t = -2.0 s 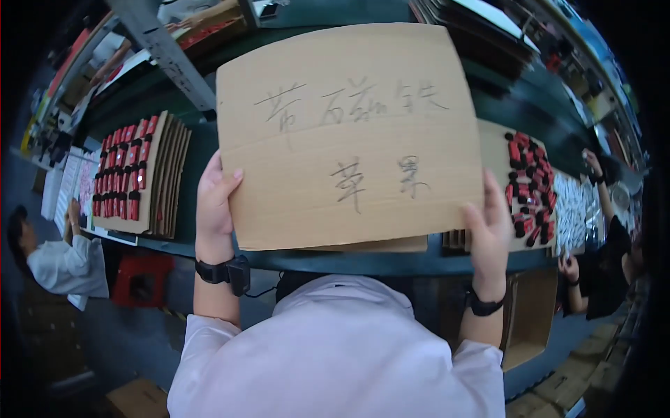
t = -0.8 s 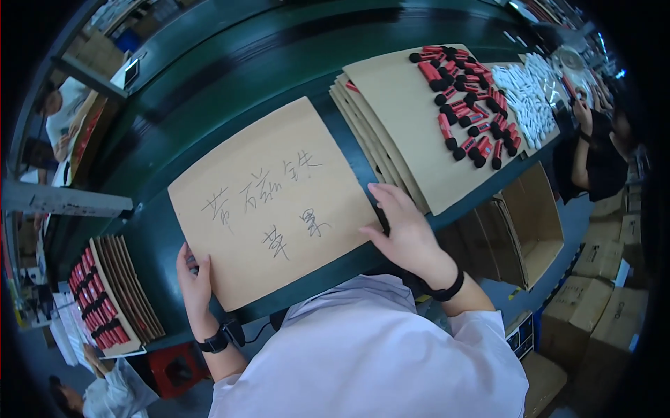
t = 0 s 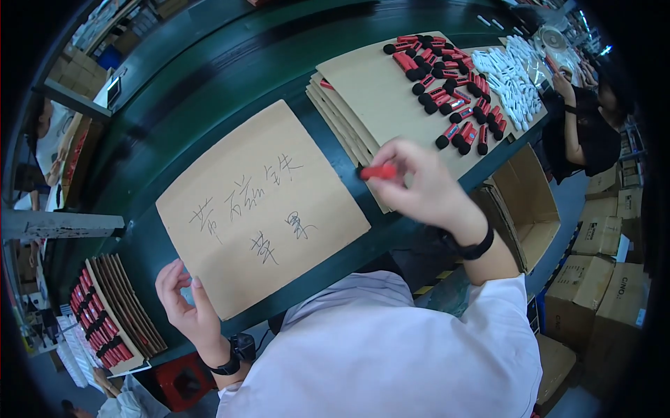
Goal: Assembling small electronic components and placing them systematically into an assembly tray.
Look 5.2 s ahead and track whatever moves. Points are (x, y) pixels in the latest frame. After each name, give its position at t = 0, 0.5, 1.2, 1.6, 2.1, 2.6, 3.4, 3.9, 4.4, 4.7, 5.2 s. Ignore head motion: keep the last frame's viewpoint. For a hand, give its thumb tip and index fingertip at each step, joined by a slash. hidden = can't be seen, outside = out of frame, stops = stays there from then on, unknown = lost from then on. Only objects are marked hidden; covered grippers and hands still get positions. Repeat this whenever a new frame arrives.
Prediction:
red mini microphone with black foam tip: (378, 172) (282, 272) (270, 283) (265, 282) (269, 283) (217, 276) (163, 209) stops
red mini microphone with black foam tip: (447, 137) (447, 137) (447, 137) (447, 137) (447, 137) (447, 137) (447, 137) (447, 137) (447, 137) (450, 137) (315, 233)
left hand: (193, 278)/(179, 263) (277, 285)/(259, 260) (282, 290)/(266, 271) (286, 285)/(270, 267) (288, 280)/(271, 264) (229, 272)/(218, 253) (165, 196)/(165, 189) (155, 200)/(148, 194) (142, 253)/(139, 242) (155, 275)/(151, 264) (255, 273)/(243, 253)
right hand: (374, 183)/(379, 172) (300, 280)/(290, 260) (301, 281)/(288, 261) (295, 279)/(281, 262) (297, 277)/(285, 259) (292, 270)/(270, 253) (305, 255)/(293, 230) (310, 254)/(297, 229) (450, 157)/(451, 140) (458, 138)/(455, 124) (326, 241)/(311, 220)

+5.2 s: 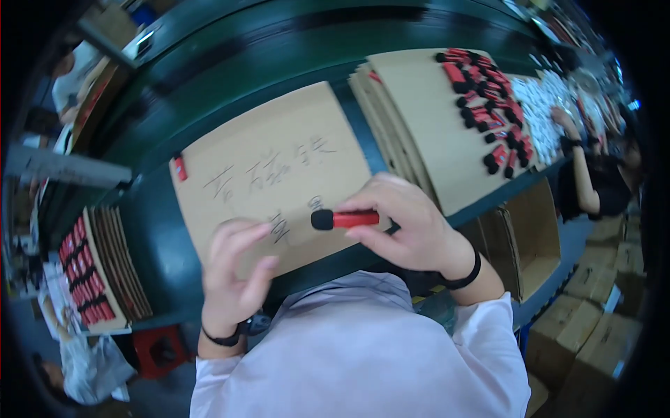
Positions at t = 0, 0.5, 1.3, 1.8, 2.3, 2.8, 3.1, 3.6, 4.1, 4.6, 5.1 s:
red mini microphone with black foam tip: (345, 219) (309, 252) (305, 259) (303, 252) (199, 183) (200, 155) (189, 162) stops
red mini microphone with black foam tip: hidden hidden hidden hidden hidden hidden hidden (495, 155) (412, 180) (268, 251) (267, 259)
red mini microphone with black foam tip: hidden hidden hidden hidden hidden hidden hidden (497, 166) (429, 186) (335, 230) (350, 245)
left hand: (270, 251)/(263, 228) (290, 266)/(283, 242) (304, 268)/(296, 245) (294, 258)/(286, 231) (188, 181)/(185, 168) (189, 148)/(190, 141) (175, 149)/(173, 138) (189, 220)/(186, 207) (225, 245)/(221, 229) (275, 263)/(269, 243) (281, 267)/(272, 242)
right hand: (354, 230)/(344, 205) (320, 260)/(314, 237) (319, 266)/(318, 243) (315, 263)/(310, 250) (321, 253)/(308, 237) (336, 249)/(325, 233) (372, 229)/(367, 211) (510, 169)/(501, 149) (425, 198)/(409, 173) (325, 241)/(301, 225) (314, 259)/(309, 238)

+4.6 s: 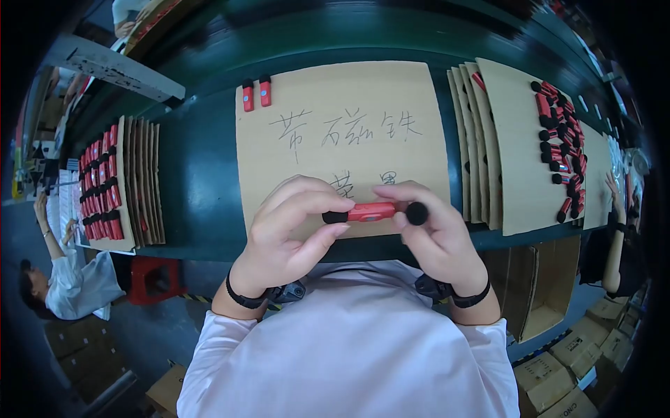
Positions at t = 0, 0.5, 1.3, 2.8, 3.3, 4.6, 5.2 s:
red mini microphone with black foam tip: (359, 213) (361, 221) (359, 217) (285, 86) stops
red mini microphone with black foam tip: (414, 212) (428, 233) (421, 248) (398, 209) (369, 221) (372, 218) (305, 100)
left hand: (340, 227)/(346, 203) (348, 233)/(350, 204) (348, 224)/(348, 197) (324, 145)/(327, 122) (356, 236)/(355, 205) (364, 235)/(360, 203) (303, 91)/(300, 82)
right hand: (399, 220)/(381, 196) (384, 235)/(388, 212) (382, 228)/(386, 215) (394, 219)/(395, 184) (378, 231)/(385, 199) (373, 235)/(383, 209) (394, 228)/(396, 202)

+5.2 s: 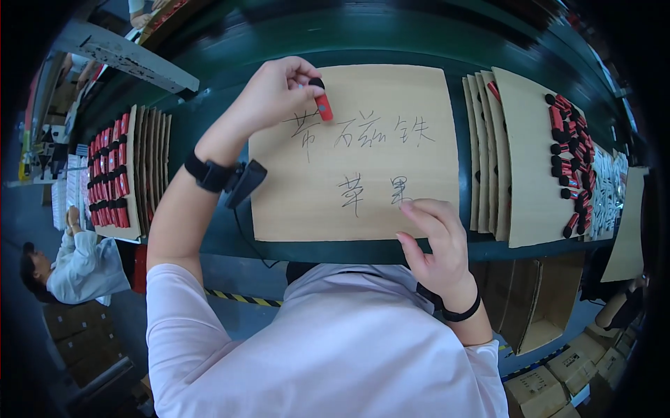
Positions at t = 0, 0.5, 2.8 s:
red mini microphone with black foam tip: (320, 99) (304, 85) (344, 86)
left hand: (319, 90)/(317, 80) (310, 69)/(310, 65) outside
right hand: (402, 233)/(406, 207) (399, 236)/(403, 216) (475, 236)/(483, 220)

